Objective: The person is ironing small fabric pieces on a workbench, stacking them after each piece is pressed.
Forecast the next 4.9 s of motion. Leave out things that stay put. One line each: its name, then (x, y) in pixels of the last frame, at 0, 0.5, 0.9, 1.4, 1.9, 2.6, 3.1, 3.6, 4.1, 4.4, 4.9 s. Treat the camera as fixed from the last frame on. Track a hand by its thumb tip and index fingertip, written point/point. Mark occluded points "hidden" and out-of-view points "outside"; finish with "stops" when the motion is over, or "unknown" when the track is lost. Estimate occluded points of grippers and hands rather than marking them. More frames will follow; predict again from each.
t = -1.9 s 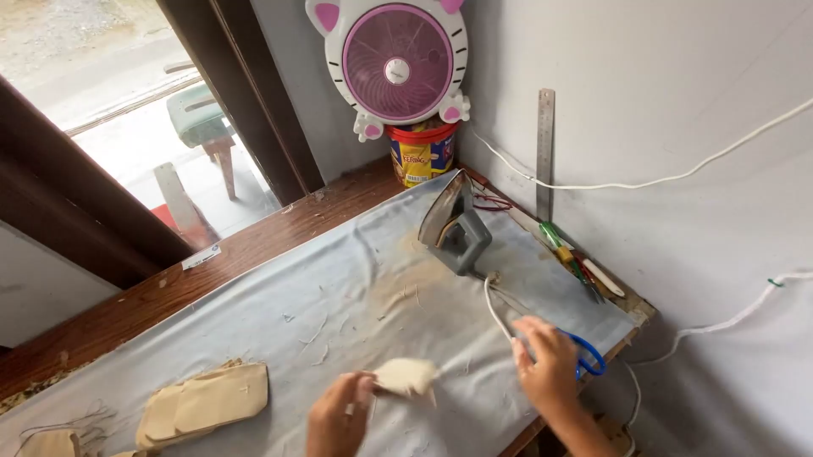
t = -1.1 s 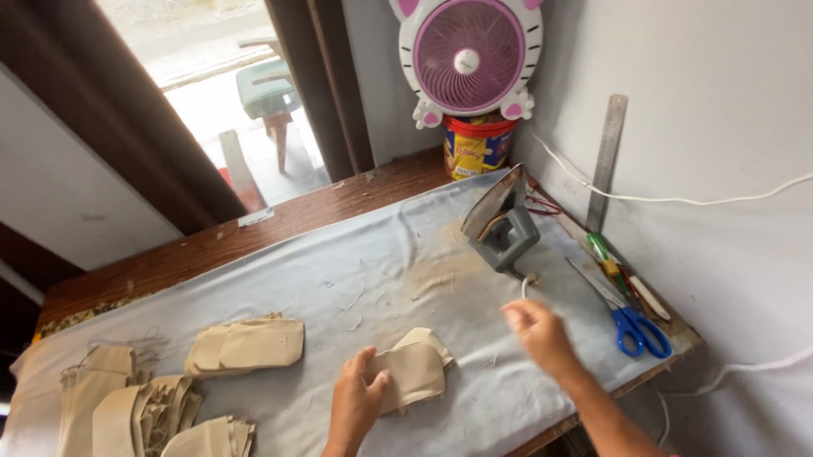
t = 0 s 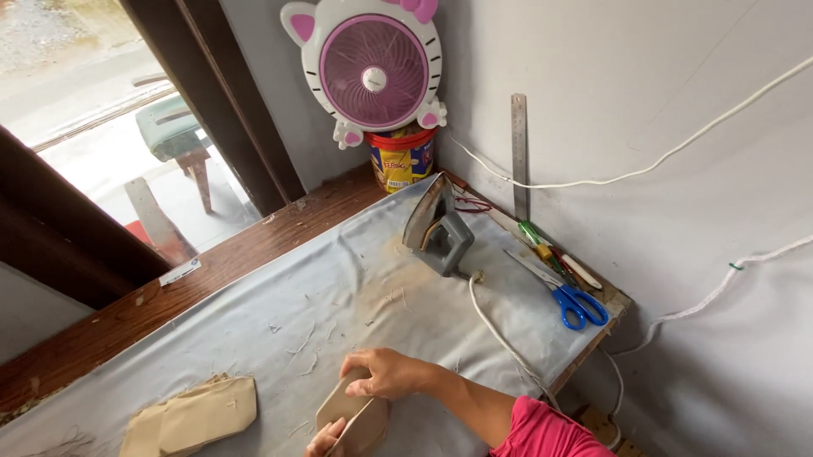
grey clothes iron: (437, 228) (437, 228) (425, 230) (353, 406) (361, 414) (363, 416) (406, 398) (463, 310) (452, 294) stops
beige fabric pocket flap: (356, 423) (348, 414) (325, 456) (325, 456) (325, 456) (325, 456) (325, 456) (357, 418) outside outside outside
beige fabric pocket flap: (340, 401) (348, 316) (348, 316) (348, 316) (348, 316) (348, 316) (348, 316) (348, 316) (348, 316) (348, 316) (353, 384)
left hand: (344, 445)/(350, 443) (343, 412)/(324, 389) outside outside outside outside outside (325, 436)/(319, 430) outside (332, 373)/(323, 351) (370, 389)/(352, 378)
right hand: (350, 393)/(345, 382) (434, 287)/(454, 282) (425, 226)/(438, 228) (300, 427)/(336, 389) (305, 443)/(341, 405) (308, 448)/(347, 407) (353, 419)/(387, 383) (407, 286)/(442, 276) (400, 268)/(435, 262) stops

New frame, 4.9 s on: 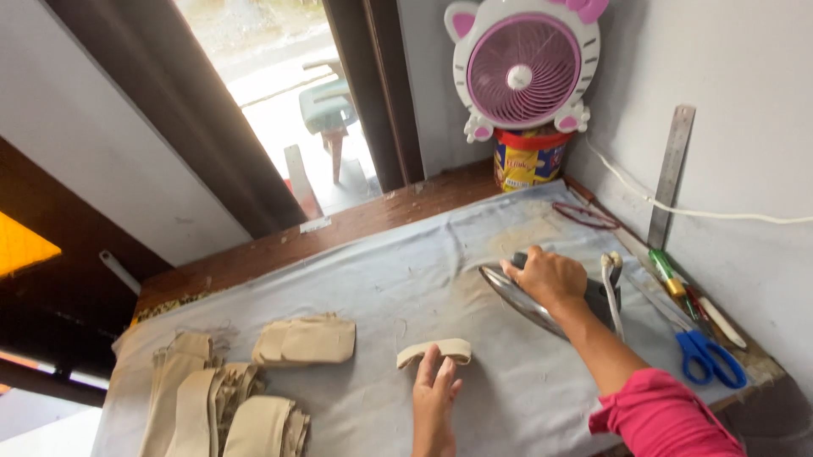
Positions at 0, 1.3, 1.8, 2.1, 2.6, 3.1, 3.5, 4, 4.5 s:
grey clothes iron: (553, 297) (429, 371) (436, 361) (436, 359) (458, 369) (524, 297) (525, 294) (521, 296) (512, 300)
beige fabric pocket flap: (433, 353) hidden (401, 386) (401, 386) (401, 386) (437, 377) (250, 448) stops
beige fabric pocket flap: hidden hidden hidden hidden hidden hidden hidden (341, 332) (425, 409)
left hand: (448, 362)/(433, 348) outside outside outside (353, 438)/(354, 421) (401, 374)/(396, 365) outside (346, 350)/(356, 334) (364, 447)/(388, 414)
right hand: (501, 265)/(534, 265) (380, 361)/(416, 352) (384, 350)/(421, 340) (385, 344)/(422, 335) (410, 367)/(446, 351) (477, 272)/(509, 266) (478, 270)/(511, 263) (475, 269)/(508, 265) (463, 275)/(494, 270)

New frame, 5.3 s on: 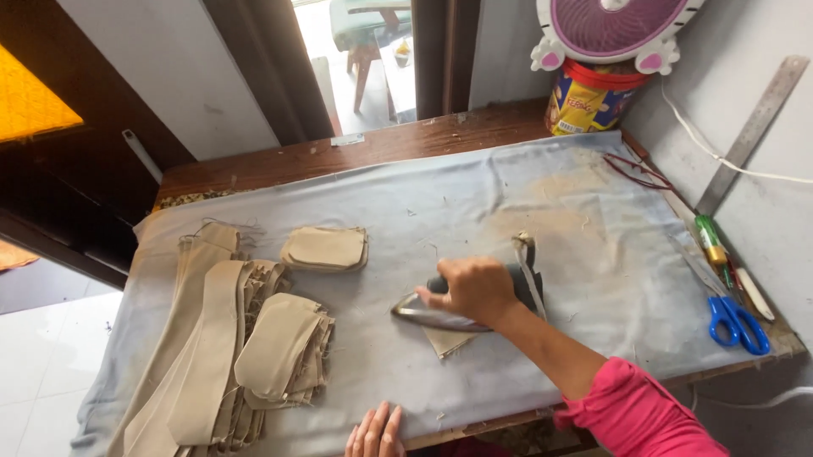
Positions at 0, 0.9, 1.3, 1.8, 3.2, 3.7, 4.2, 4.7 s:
grey clothes iron: (467, 303) (471, 310) (473, 305) (500, 310) (557, 264) (562, 262) (555, 258) (553, 258)
stack of beige fabric flaps: (324, 248) (324, 248) (324, 248) (324, 248) (324, 248) (348, 237) (361, 229) (361, 230)
left hand: (387, 437)/(399, 410) (387, 442)/(399, 412) (380, 434)/(400, 411) (390, 362)/(394, 347) (336, 313)/(338, 295) (351, 255)/(322, 244) (381, 250)/(355, 230) (381, 251)/(355, 229)
right hand: (420, 291)/(459, 286) (421, 293)/(463, 294) (423, 284)/(464, 285) (448, 300)/(490, 293) (515, 214)/(535, 237) (519, 210)/(543, 240) (514, 210)/(533, 235) (513, 211)/(530, 232)

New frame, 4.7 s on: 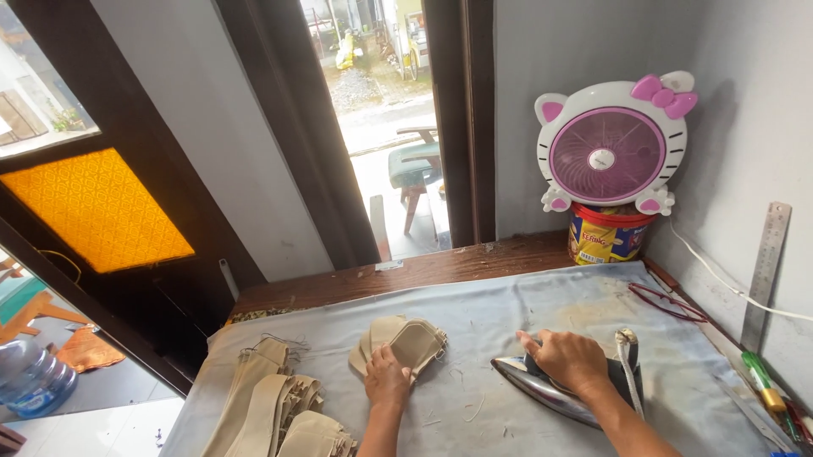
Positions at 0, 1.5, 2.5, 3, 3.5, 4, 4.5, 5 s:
grey clothes iron: (568, 386) outside outside (497, 456) outside (542, 402) (574, 369) (572, 367)
beige fabric pocket flap: (415, 345) hidden outside outside outside outside (321, 428) (306, 456)
left hand: (409, 369)/(386, 346) outside unknown
right hand: (522, 335)/(544, 357) (423, 456)/(464, 447) (438, 445)/(478, 440) (446, 434)/(484, 433) (441, 442)/(478, 439) (492, 366)/(525, 377) (526, 326)/(556, 339) (526, 325)/(555, 342)

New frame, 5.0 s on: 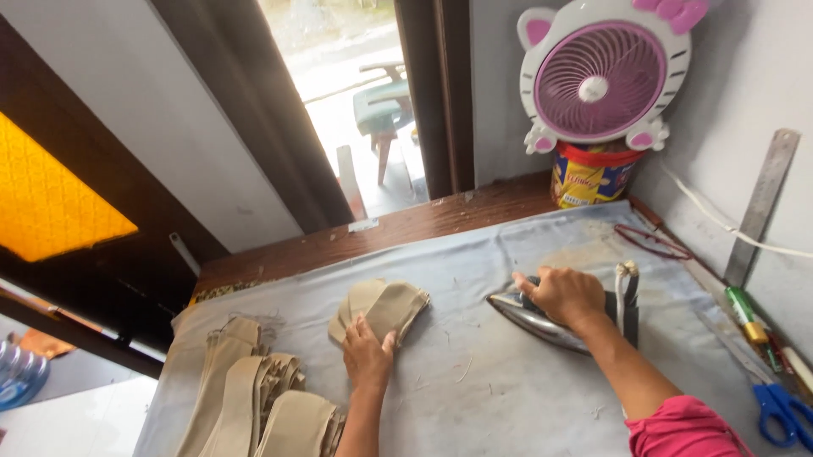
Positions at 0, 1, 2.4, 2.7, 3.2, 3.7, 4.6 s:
grey clothes iron: (563, 316) (560, 319) (477, 372) (479, 375) (478, 368) (477, 387) (559, 314)
beige fabric pocket flap: (391, 311) (475, 390) stops
left hand: (393, 334)/(359, 314) (447, 363)/(445, 341) (375, 434)/(377, 418) (376, 435)/(377, 418) (374, 437)/(375, 420) (375, 434)/(376, 419) (430, 383)/(421, 364)
right hand: (515, 277)/(545, 291) (512, 280)/(543, 295) (434, 345)/(468, 354) (434, 353)/(464, 358) (433, 337)/(465, 345) (430, 363)/(465, 367) (517, 274)/(542, 285)

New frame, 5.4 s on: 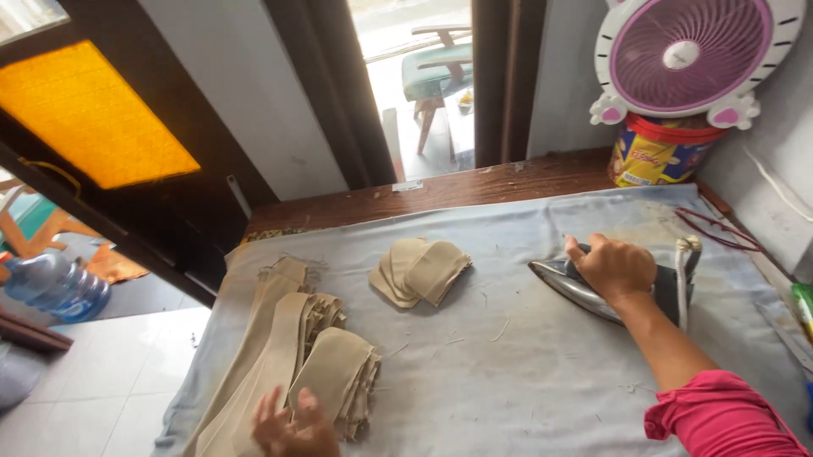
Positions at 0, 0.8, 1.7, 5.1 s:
grey clothes iron: (610, 288) (609, 290) (528, 364) (525, 349)
beige fabric pocket flap: (437, 270) (450, 269) hidden (494, 371)
left hand: (302, 391)/(278, 390) (450, 295)/(428, 272) (425, 392)/(420, 378) unknown
right hand: (572, 242)/(598, 253) (570, 243)/(596, 259) (481, 329)/(518, 342) (486, 308)/(509, 316)

